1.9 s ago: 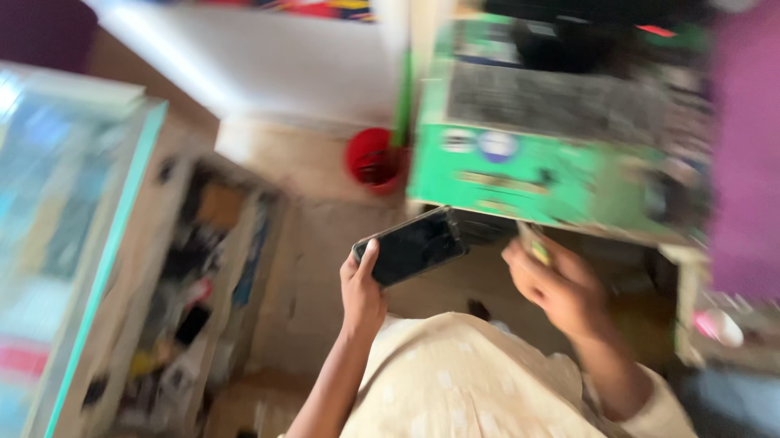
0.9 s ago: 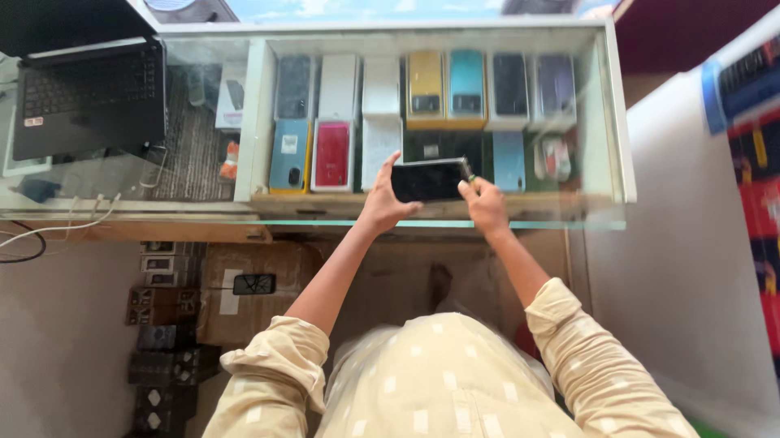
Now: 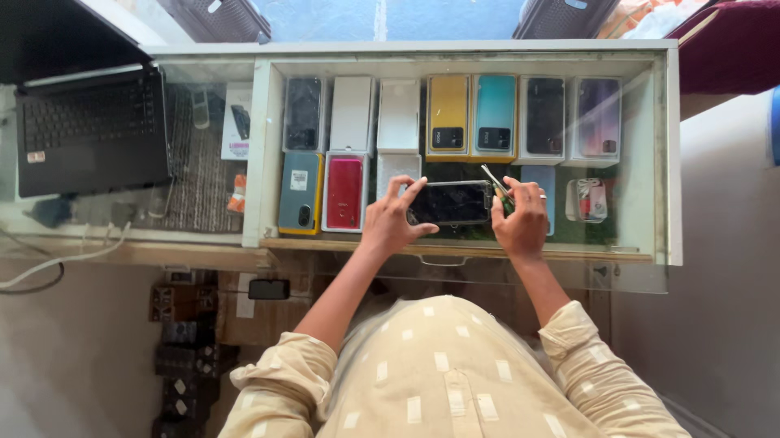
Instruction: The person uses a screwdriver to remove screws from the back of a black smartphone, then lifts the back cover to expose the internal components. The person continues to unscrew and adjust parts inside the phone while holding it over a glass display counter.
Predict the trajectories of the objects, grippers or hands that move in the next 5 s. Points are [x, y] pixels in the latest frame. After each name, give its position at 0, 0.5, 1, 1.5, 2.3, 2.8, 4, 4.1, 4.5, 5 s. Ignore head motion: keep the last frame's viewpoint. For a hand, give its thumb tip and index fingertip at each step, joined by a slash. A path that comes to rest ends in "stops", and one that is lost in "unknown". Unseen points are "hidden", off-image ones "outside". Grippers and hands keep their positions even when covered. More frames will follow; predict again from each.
black smartphone: [450, 203] [449, 198] [446, 190] [444, 189] [429, 187] [454, 172] [419, 161] [418, 164] [427, 173] [422, 173]
green and yellow screwdriver: [503, 198] [491, 180] [498, 182] hidden hidden hidden hidden hidden hidden [507, 189]
thin metal pry tool: [495, 181] [469, 165] [504, 153] [505, 168] stops
left hand: [435, 232]/[421, 179] [434, 226]/[418, 176] [429, 221]/[407, 159] [413, 200]/[388, 174] [378, 166]/[401, 147] [475, 211]/[437, 159] [442, 165]/[408, 150] [441, 168]/[405, 150] [442, 177]/[423, 160] [429, 175]/[413, 162]
right hand: [497, 198]/[506, 180] [497, 181]/[496, 169] [494, 187]/[495, 178] [463, 211]/[466, 175] [465, 198]/[462, 185] [464, 147]/[468, 139] [459, 196]/[457, 193] [456, 201]/[458, 199] [455, 200]/[473, 203] [446, 199]/[441, 177]

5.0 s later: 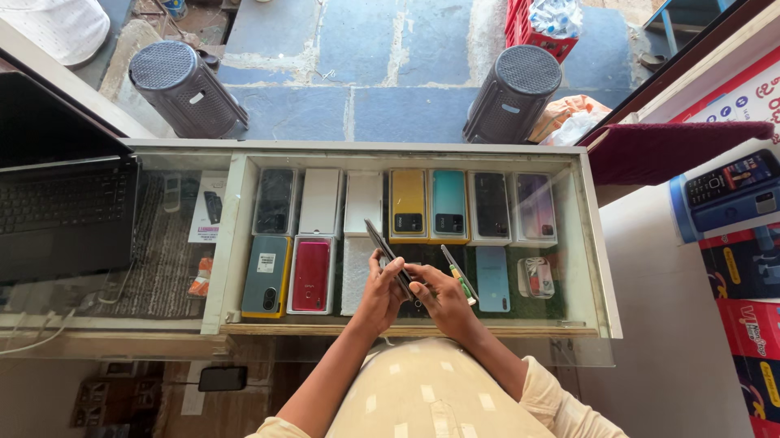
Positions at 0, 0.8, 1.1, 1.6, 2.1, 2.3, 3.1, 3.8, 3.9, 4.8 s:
black smartphone: [391, 259] [387, 259] [387, 261] [384, 260] [401, 262] [398, 263] [409, 282] [411, 280] [410, 279] [378, 269]
phone back cover: hidden [389, 256] [389, 257] [386, 256] [404, 261] [400, 260] [423, 287] [424, 285] [424, 284] [431, 266]
left hand: [397, 262]/[386, 248] [384, 257]/[398, 246] [379, 256]/[405, 252] [380, 256]/[405, 254] [406, 270]/[406, 258] [398, 265]/[399, 252] [426, 302]/[401, 256] [426, 300]/[410, 259] [427, 300]/[408, 258] [381, 279]/[383, 249]
right hand: [411, 285]/[408, 264] [416, 294]/[403, 263] [413, 301]/[398, 265] [419, 305]/[394, 273] [425, 295]/[414, 262] [417, 302]/[403, 264] [423, 254]/[412, 232] [425, 244]/[422, 231] [425, 242]/[422, 232] [448, 232]/[451, 212]

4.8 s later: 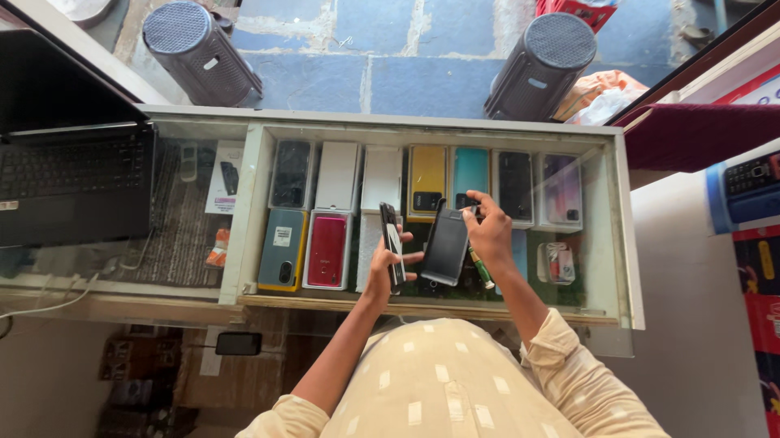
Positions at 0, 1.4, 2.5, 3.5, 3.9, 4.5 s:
green and yellow screwdriver: [481, 270] [481, 270] [481, 270] hidden hidden [472, 258]
phone back cover: [446, 246] [429, 233] stops
white-labelled phone battery: [395, 243] [410, 239] [429, 232] stops
left hand: [395, 258]/[398, 227] [388, 231]/[422, 235] [354, 240]/[391, 230] [335, 238]/[390, 223] [342, 228]/[398, 223] [338, 224]/[398, 221]
right hand: [466, 212]/[470, 192] [425, 270]/[418, 258] [450, 252]/[457, 231] [432, 277]/[445, 238] [433, 271]/[451, 233] [485, 264]/[494, 261]

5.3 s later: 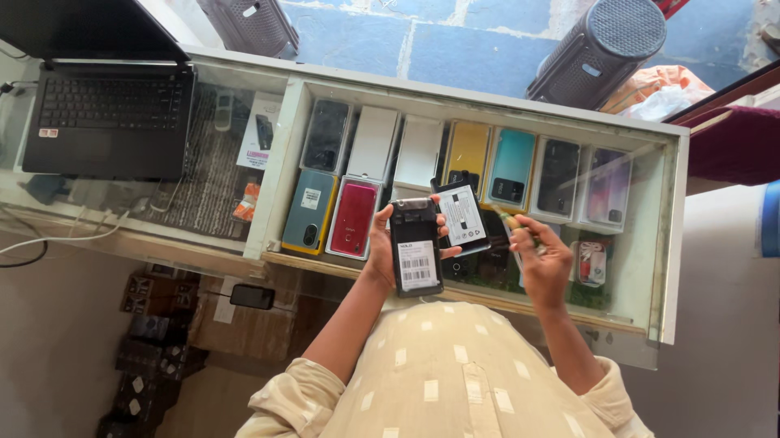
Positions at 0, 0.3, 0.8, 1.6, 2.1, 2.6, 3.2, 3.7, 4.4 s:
black smartphone: [416, 247] [427, 251] [428, 250] [429, 263] [426, 269] [423, 267] [428, 261] [427, 262] [421, 259]
green and yellow screwdriver: [517, 225] [491, 221] [493, 220] [491, 233] [491, 237] [495, 240] [495, 242] [499, 247] [513, 242]
left hand: [388, 202]/[438, 196] [396, 193]/[452, 202] [405, 193]/[454, 206] [435, 214]/[457, 227] [438, 218]/[457, 231] [437, 215]/[456, 230] [444, 214]/[461, 231] [445, 211]/[463, 231] [459, 215]/[461, 222]
right hand: [518, 232]/[519, 217] [489, 228]/[494, 216] [492, 223]/[496, 217] [488, 229]/[490, 233] [490, 236]/[488, 232] [488, 239]/[489, 227] [494, 238]/[492, 232] [494, 243]/[493, 238] [507, 244]/[508, 240]

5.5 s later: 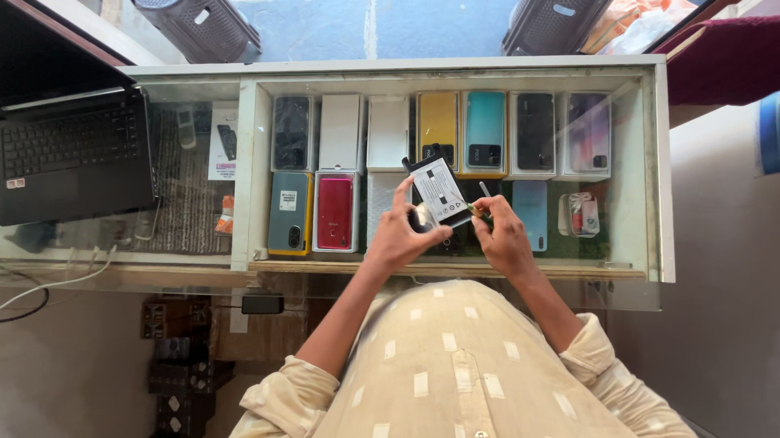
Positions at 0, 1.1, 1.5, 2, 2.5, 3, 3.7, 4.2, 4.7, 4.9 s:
black smartphone: [416, 223] [402, 240] [412, 243] [409, 243] [410, 255] [408, 256] stops
green and yellow screwdriver: [479, 213] [477, 208] [447, 207] [449, 208] [456, 212] [457, 216] stops
left hand: [446, 233]/[411, 179] [367, 184]/[416, 183] [398, 182]/[439, 190] [400, 183]/[436, 195] [414, 195]/[435, 207] [419, 195]/[434, 209] [428, 196]/[439, 211] stops
right hand: [473, 219]/[475, 208] [474, 213]/[468, 201] [445, 212]/[447, 201] [449, 208]/[453, 201] [445, 213]/[460, 210] [451, 215]/[457, 213] [462, 209]/[459, 202] stops

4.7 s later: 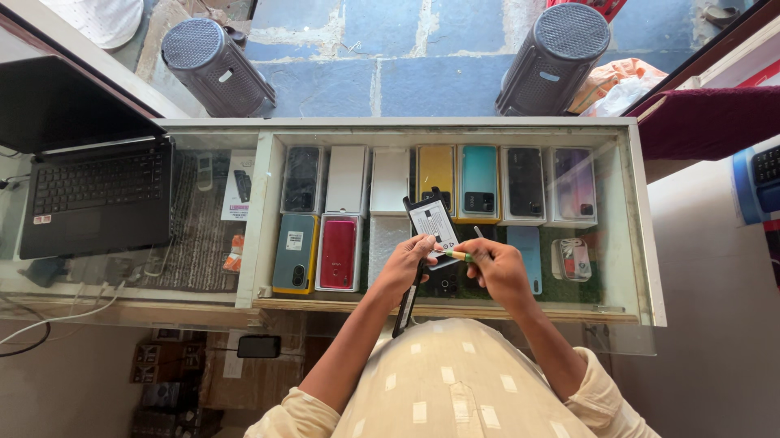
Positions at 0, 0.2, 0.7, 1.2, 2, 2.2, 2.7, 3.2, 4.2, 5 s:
black smartphone: [408, 294] [407, 295] [404, 296] [388, 267] [397, 263] [397, 266] [414, 254] [408, 275] [440, 283] [440, 282]
green and yellow screwdriver: [463, 255] [463, 256] [467, 257] [498, 253] [485, 255] [474, 262] [491, 255] [454, 286] [478, 273] [490, 275]
left hand: [431, 237]/[440, 253] [432, 237]/[439, 252] [437, 239]/[440, 254] [452, 255]/[439, 245] [458, 264]/[436, 234] [451, 265]/[434, 228] [445, 255]/[431, 219] [383, 265]/[381, 230] [421, 311]/[410, 262] [418, 308]/[400, 259]
right hand: [462, 250]/[458, 244] [462, 251]/[459, 245] [462, 257]/[461, 252] [493, 253]/[499, 248] [476, 260]/[479, 248] [467, 265]/[470, 252] [483, 260]/[489, 253] [447, 287]/[443, 297] [469, 271]/[480, 263] [486, 279]/[493, 271]

